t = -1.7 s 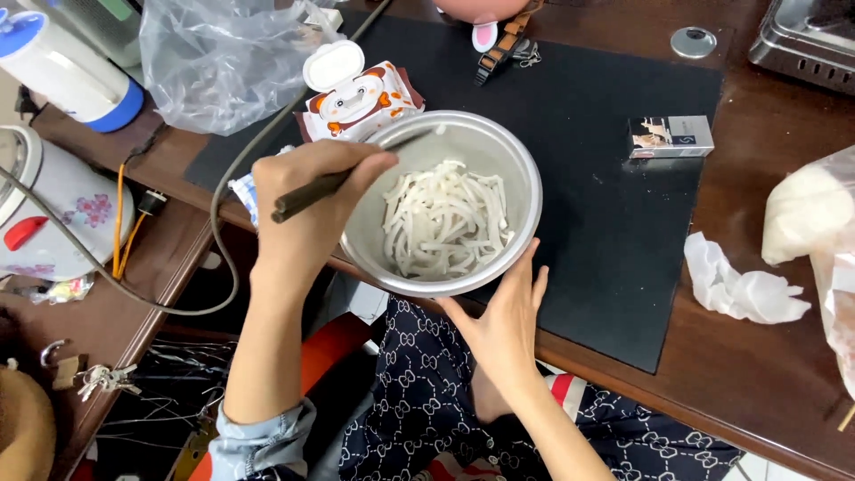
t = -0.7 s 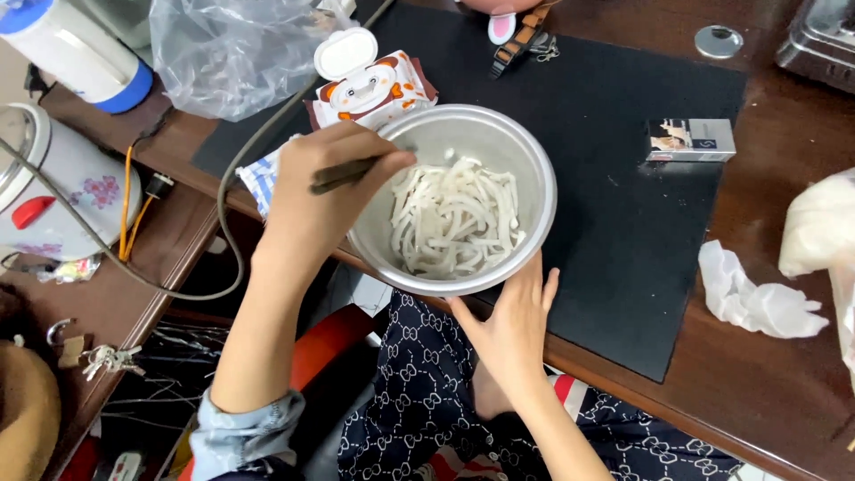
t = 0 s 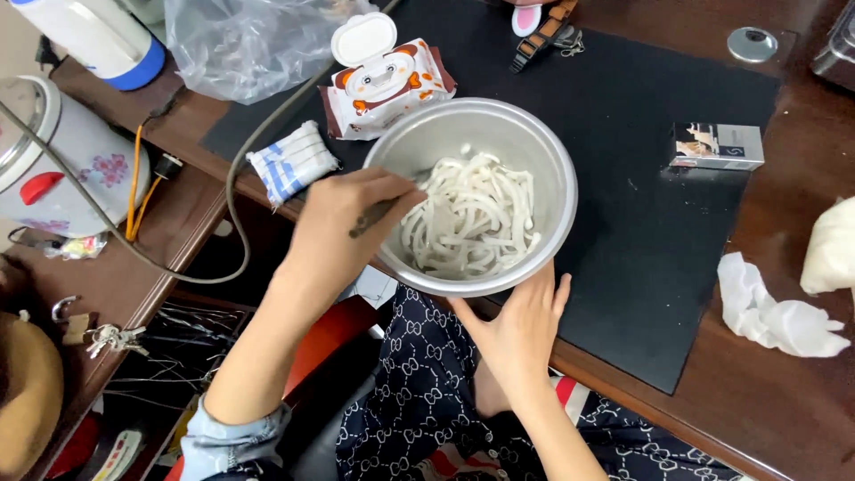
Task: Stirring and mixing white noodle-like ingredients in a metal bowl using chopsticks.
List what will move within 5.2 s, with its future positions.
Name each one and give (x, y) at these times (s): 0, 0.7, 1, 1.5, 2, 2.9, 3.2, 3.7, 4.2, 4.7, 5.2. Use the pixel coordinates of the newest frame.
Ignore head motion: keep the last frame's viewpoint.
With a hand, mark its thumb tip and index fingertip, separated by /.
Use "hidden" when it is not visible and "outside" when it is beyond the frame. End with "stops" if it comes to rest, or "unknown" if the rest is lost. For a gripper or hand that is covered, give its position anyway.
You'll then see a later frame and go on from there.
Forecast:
metal bowl of white strips: (469, 198) (478, 195) (628, 131) (695, 109) (695, 112) (693, 119) (699, 113) (701, 110) (695, 111) stops
pair of dark chopsticks: (390, 203) (355, 137) (472, 114) (591, 132) (560, 147) (596, 155) (524, 137) (604, 202) (611, 162) (568, 156) (583, 157)
left hand: (416, 194)/(422, 198) (380, 103)/(400, 102) (501, 83)/(525, 73) (606, 146)/(605, 154) (575, 136)/(545, 181) (588, 135)/(571, 185) (466, 99)/(474, 161) (622, 221)/(597, 226) (584, 162)/(571, 190) (569, 129)/(552, 181) (597, 145)/(575, 182)
right hand: (445, 301)/(539, 241) (608, 190)/(564, 170) (818, 134)/(726, 83) outside/(837, 91) outside/(822, 96) (851, 141)/(839, 108) outside/(846, 99) (852, 143)/(822, 114) (846, 143)/(811, 114) (835, 139)/(806, 107) (830, 145)/(796, 116)

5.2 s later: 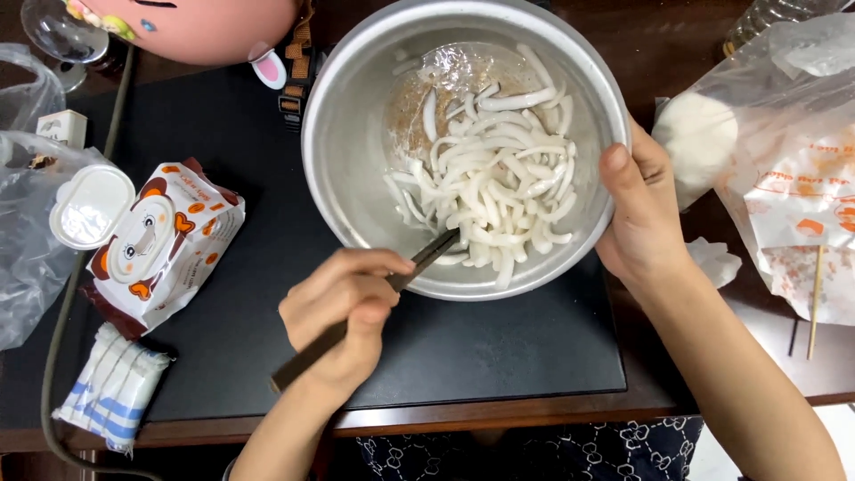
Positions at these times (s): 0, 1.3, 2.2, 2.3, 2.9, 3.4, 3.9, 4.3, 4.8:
metal bowl of white strips: (465, 147) (485, 152) (488, 188) (497, 183) (495, 153) (482, 152) (463, 173) (486, 138) (474, 145)
pair of dark chopsticks: (377, 299) (335, 250) (488, 338) (501, 322) (371, 216) (395, 311) (511, 294) (429, 239) (358, 223)
left hand: (371, 312)/(394, 307) (289, 281)/(309, 292) (484, 369)/(471, 363) (498, 340)/(484, 341) (348, 246)/(345, 221) (392, 324)/(398, 295) (511, 317)/(507, 275) (413, 277)/(427, 250) (351, 269)/(351, 242)
right hand: (611, 151)/(566, 103) (631, 128)/(598, 80) (636, 191)/(620, 122) (643, 162)/(614, 99) (650, 110)/(615, 77) (630, 134)/(585, 82) (543, 139)/(479, 89) (630, 127)/(576, 74) (617, 101)/(593, 63)

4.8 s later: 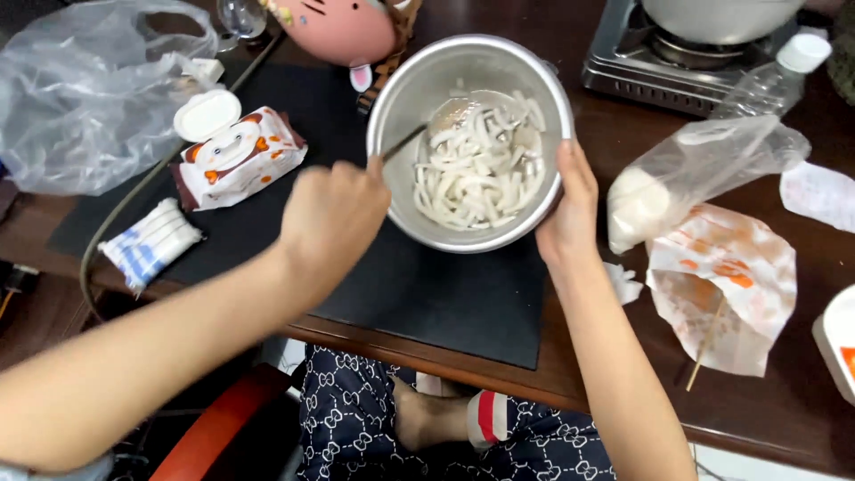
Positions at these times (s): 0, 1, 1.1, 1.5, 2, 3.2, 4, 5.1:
pair of dark chopsticks: (378, 163) (470, 209) (471, 197) (407, 158) (422, 197) (382, 181) (451, 245) (419, 257)
left hand: (362, 190)/(368, 177) (458, 212)/(458, 202) (455, 201)/(457, 189) (363, 212)/(392, 170) (393, 238)/(410, 200) (363, 198)/(369, 214) (446, 246)/(447, 235) (401, 264)/(411, 252)

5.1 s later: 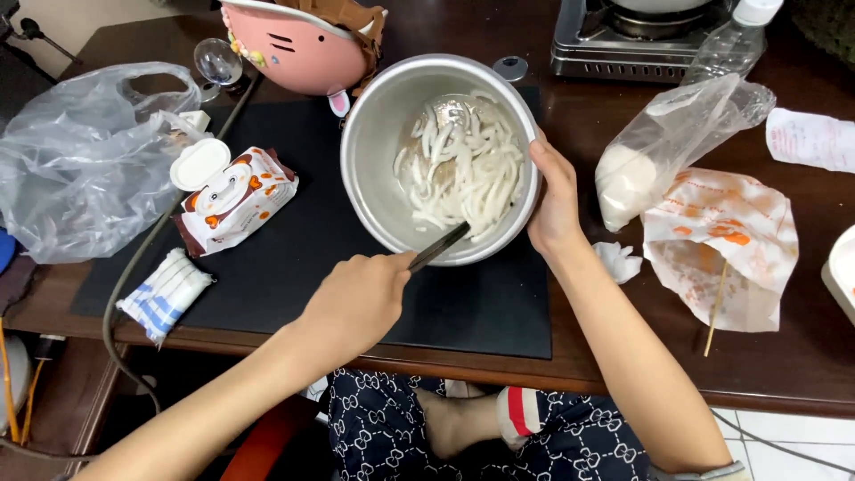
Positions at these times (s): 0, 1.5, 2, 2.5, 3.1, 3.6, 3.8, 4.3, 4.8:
pair of dark chopsticks: (414, 265) (430, 255) (419, 189) (394, 244) (418, 208) (392, 249) (417, 262) (438, 215) (369, 216)
left hand: (398, 274)/(407, 261) (411, 270)/(420, 252) (394, 213)/(406, 197) (367, 259)/(377, 257) (399, 214)/(411, 202) (364, 281)/(380, 259) (387, 296)/(407, 267) (420, 225)/(436, 210) (333, 261)/(352, 227)

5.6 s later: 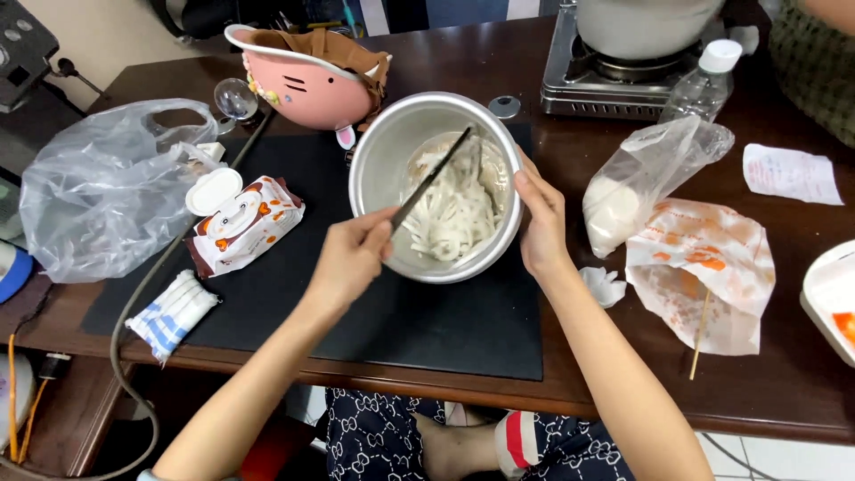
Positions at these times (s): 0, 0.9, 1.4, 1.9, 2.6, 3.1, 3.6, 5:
metal bowl of white strips: (436, 187) (438, 186) (450, 177) (449, 181) (443, 188) stops
pair of dark chopsticks: (412, 202) (415, 288) (443, 227) (385, 252) (433, 248) (365, 260) (430, 258) (378, 207)
left hand: (386, 226)/(397, 214) (392, 304)/(404, 285) (415, 242)/(428, 231) (366, 281)/(374, 264) (420, 253)/(438, 243) (344, 281)/(347, 276) (410, 264)/(425, 258) (342, 235)/(368, 204)
right hand: (514, 171)/(506, 146) (514, 172)/(505, 148) (538, 162)/(526, 145) (531, 171)/(517, 145) (524, 172)/(507, 149) stops

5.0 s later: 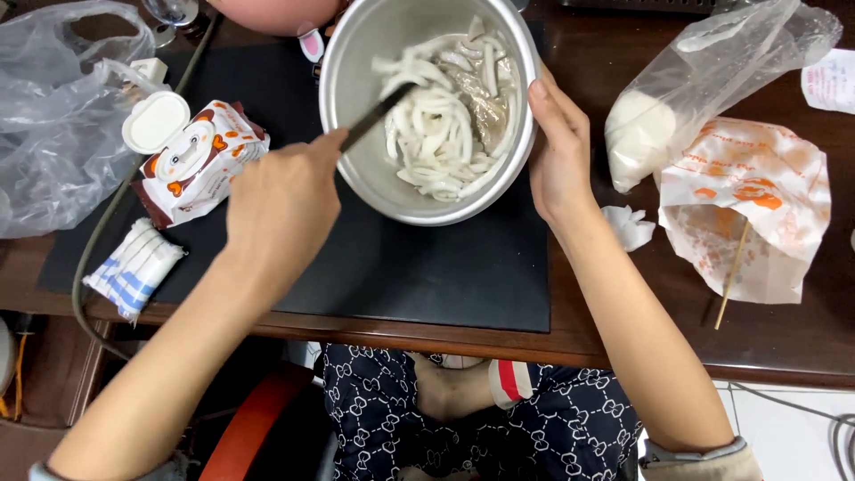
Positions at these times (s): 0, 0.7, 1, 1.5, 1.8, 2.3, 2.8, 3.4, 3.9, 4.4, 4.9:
metal bowl of white strips: (430, 107) (436, 103) (429, 107) (439, 103) (421, 110) (406, 116) (422, 105) (416, 102) (422, 89) (411, 99) (360, 172)
pair of dark chopsticks: (351, 136) (399, 217) (397, 131) (368, 221) (391, 242) (418, 224) (347, 123) (417, 214) (346, 168) (399, 175) (419, 122)
left hand: (309, 175)/(339, 133) (381, 234)/(377, 248) (352, 151)/(388, 134) (330, 261)/(344, 239) (367, 264)/(365, 287) (407, 232)/(424, 212) (305, 167)/(333, 116) (397, 225)/(422, 234) (311, 197)/(324, 196) (388, 182)/(367, 197) (451, 146)/(456, 60)
right hand: (533, 85)/(516, 49) (527, 89)/(514, 48) (525, 91)/(505, 55) (532, 87)/(513, 50) (506, 105)/(486, 65) (508, 100)/(490, 58) (528, 87)/(509, 50) (529, 85)/(504, 55) (546, 78)/(524, 50) (554, 73)/(529, 57) (500, 103)/(492, 74)

